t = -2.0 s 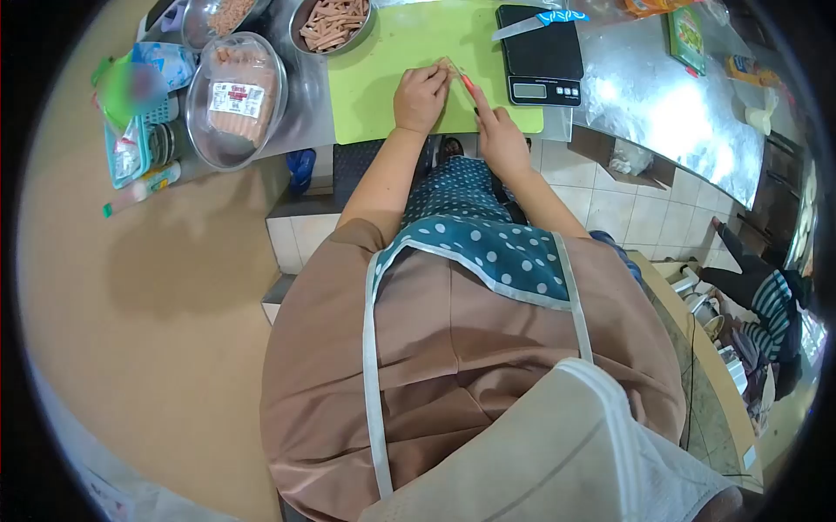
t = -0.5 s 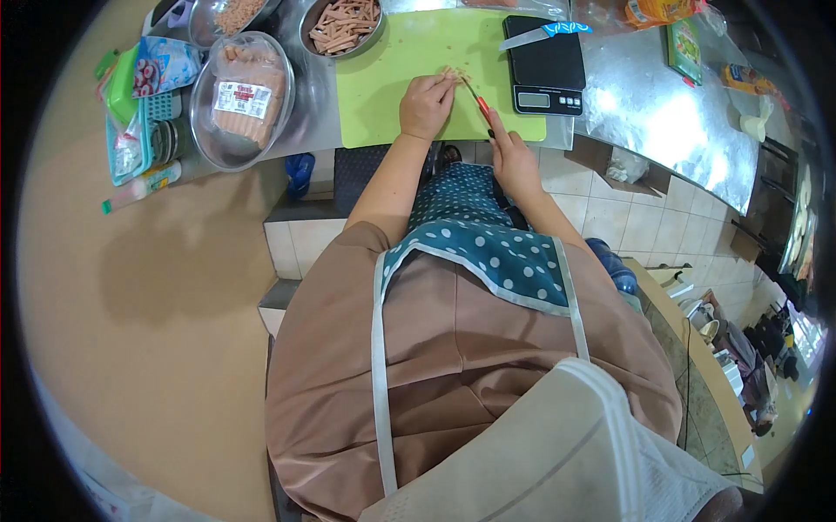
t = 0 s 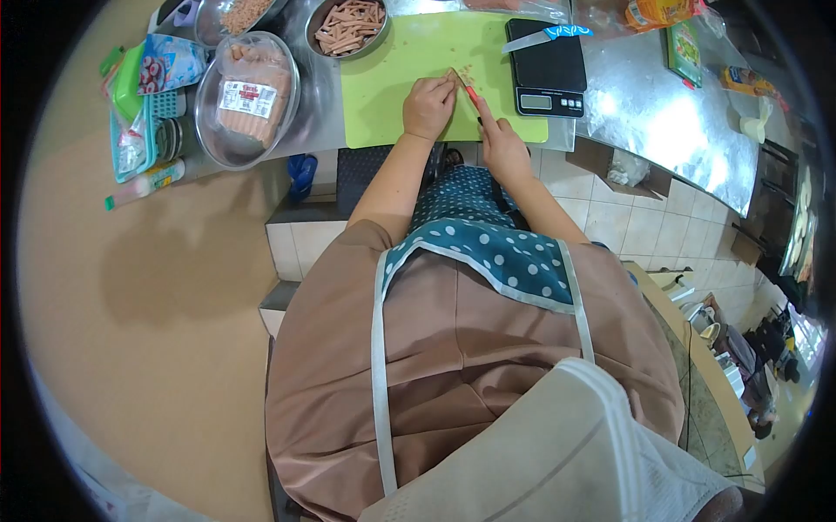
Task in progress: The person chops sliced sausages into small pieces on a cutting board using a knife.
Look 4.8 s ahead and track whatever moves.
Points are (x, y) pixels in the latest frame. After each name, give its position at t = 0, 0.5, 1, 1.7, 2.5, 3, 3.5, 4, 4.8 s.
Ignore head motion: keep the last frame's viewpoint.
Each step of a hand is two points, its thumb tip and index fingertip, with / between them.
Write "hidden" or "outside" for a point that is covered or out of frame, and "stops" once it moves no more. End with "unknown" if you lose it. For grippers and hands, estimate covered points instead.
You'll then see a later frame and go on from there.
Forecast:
red-handled knife: (473, 95) (477, 104) (486, 113) (473, 102) (475, 97) (482, 115) (481, 109) (479, 113) (470, 108)
right hand: (486, 135)/(484, 99) (486, 139)/(484, 105) (494, 148)/(490, 114) (486, 137)/(479, 101) (488, 135)/(484, 99) (492, 151)/(489, 117) (493, 148)/(490, 114) (492, 151)/(488, 115) (479, 142)/(476, 109)

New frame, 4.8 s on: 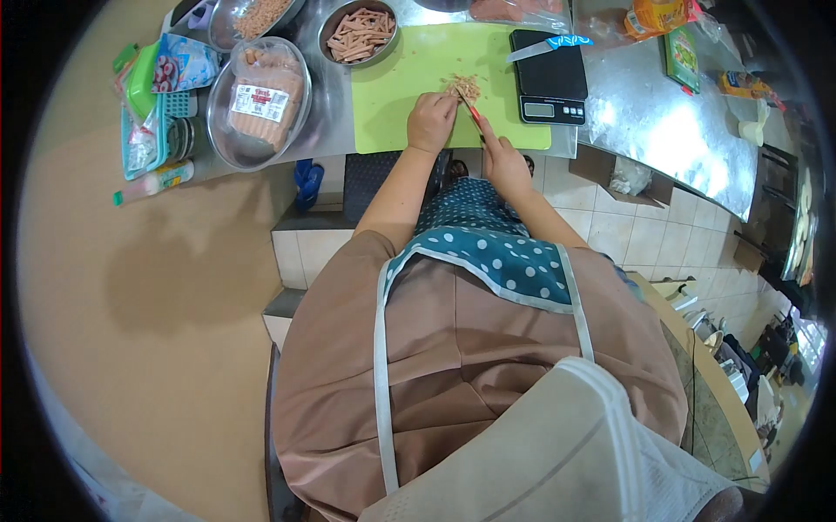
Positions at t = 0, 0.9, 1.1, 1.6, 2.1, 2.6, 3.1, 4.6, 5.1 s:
right hand: (484, 149)/(481, 116) (491, 138)/(484, 103) (484, 135)/(477, 102) (503, 159)/(496, 128) (488, 140)/(478, 108) (501, 159)/(494, 126) (493, 158)/(487, 127) (480, 146)/(472, 113) (482, 144)/(473, 111)

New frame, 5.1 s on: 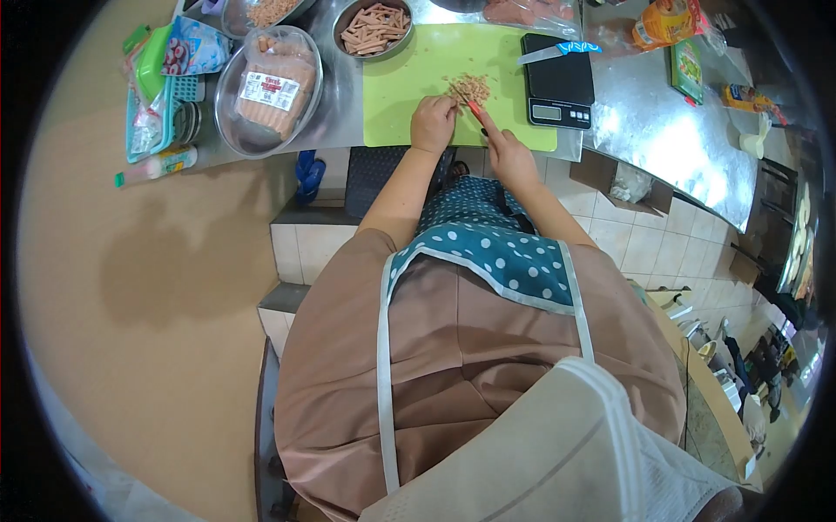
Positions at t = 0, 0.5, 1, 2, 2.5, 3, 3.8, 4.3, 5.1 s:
red-handled knife: (477, 111) (492, 128) (477, 120) (479, 113) (501, 132) (513, 135) (505, 138) (483, 122) (483, 124)
left hand: (455, 105)/(453, 105) (455, 104)/(452, 103) (458, 106)/(454, 106) (456, 108)/(451, 102) (463, 107)/(455, 103) (476, 117)/(463, 96) (467, 113)/(462, 106) stops
right hand: (489, 142)/(482, 109) (504, 158)/(499, 127) (486, 153)/(485, 120) (491, 147)/(483, 115) (510, 166)/(511, 134) (521, 170)/(522, 139) (513, 172)/(515, 141) (491, 153)/(489, 123) (495, 155)/(492, 124)

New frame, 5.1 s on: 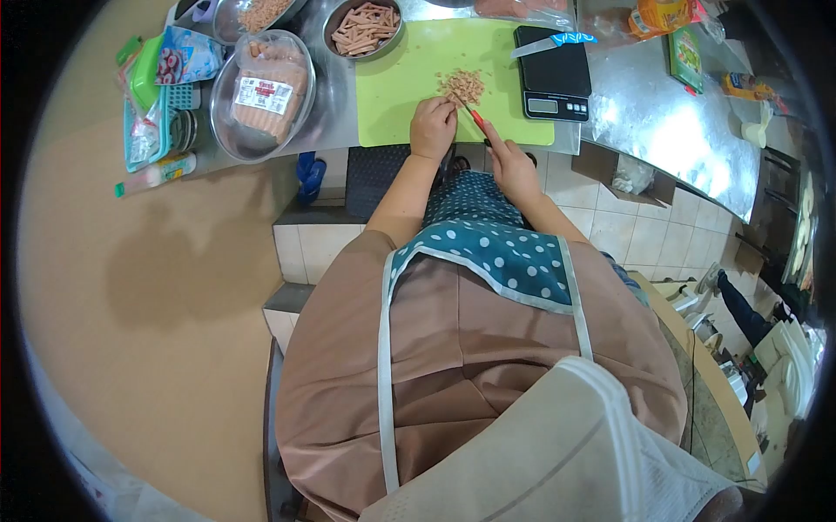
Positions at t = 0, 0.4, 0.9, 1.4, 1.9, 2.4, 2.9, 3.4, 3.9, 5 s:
red-handled knife: (478, 120) (473, 121) (472, 119) (485, 135) (465, 110) (480, 126) (462, 113) (466, 115) (476, 130) (472, 125)
left hand: (455, 109)/(454, 107) (454, 109)/(452, 107) (450, 111)/(450, 109) (450, 110)/(449, 109) (448, 105)/(446, 103) (447, 105)/(444, 104) (445, 106)/(443, 105) (442, 108)/(439, 105) stops
right hand: (491, 151)/(486, 120) (485, 153)/(476, 120) (485, 150)/(480, 118) (499, 169)/(492, 137) (479, 141)/(469, 110) (494, 162)/(488, 130) (477, 144)/(467, 113) (482, 148)/(473, 118) (493, 165)/(483, 133) (487, 158)/(479, 126)

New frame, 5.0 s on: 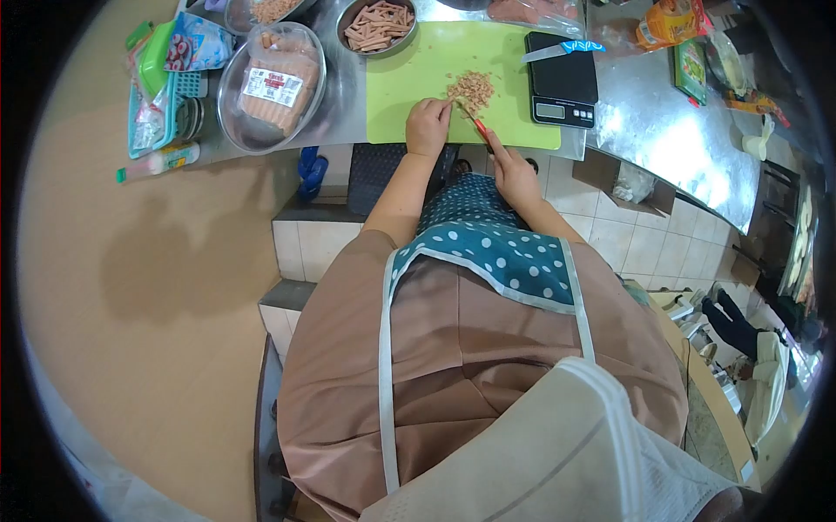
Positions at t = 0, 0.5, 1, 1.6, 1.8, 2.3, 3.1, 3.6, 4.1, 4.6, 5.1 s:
red-handled knife: (481, 127) (479, 128) (481, 130) (478, 125) (466, 119) (468, 117) (479, 132) (476, 129) (476, 130) (477, 130) (470, 124)
right hand: (493, 160)/(487, 128) (493, 162)/(485, 130) (494, 161)/(486, 130) (491, 156)/(484, 125) (481, 151)/(469, 119) (483, 151)/(472, 118) (491, 164)/(484, 132) (490, 161)/(482, 130) (491, 162)/(483, 132) (492, 162)/(483, 130) (486, 154)/(476, 121)

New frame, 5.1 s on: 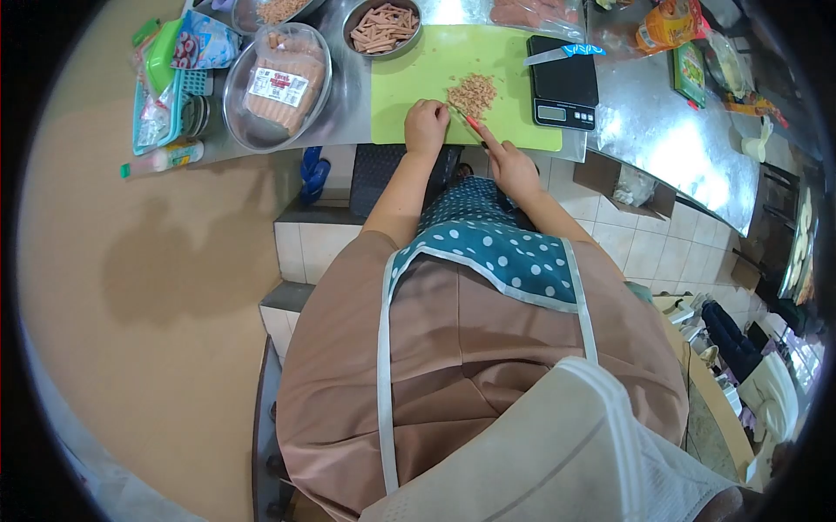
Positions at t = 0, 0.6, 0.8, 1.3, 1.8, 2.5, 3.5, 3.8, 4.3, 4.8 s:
red-handled knife: (473, 125) (472, 126) (481, 132) (496, 115) (535, 114) (537, 116) (546, 104) (548, 87) (555, 87) (555, 87)
left hand: (445, 109)/(440, 109) (444, 108)/(440, 108) (443, 108)/(440, 107) (489, 129)/(485, 95) (482, 129)/(462, 80) (490, 115)/(474, 75) (440, 80)/(438, 70) (438, 80)/(425, 68) (469, 84)/(455, 68) (568, 117)/(570, 92)
right hand: (489, 156)/(480, 123) (487, 157)/(476, 124) (499, 163)/(489, 133) (514, 143)/(500, 117) (543, 143)/(544, 115) (542, 147)/(548, 120) (566, 136)/(565, 110) (578, 110)/(557, 90) (578, 59)/(568, 40) (568, 56)/(567, 43)

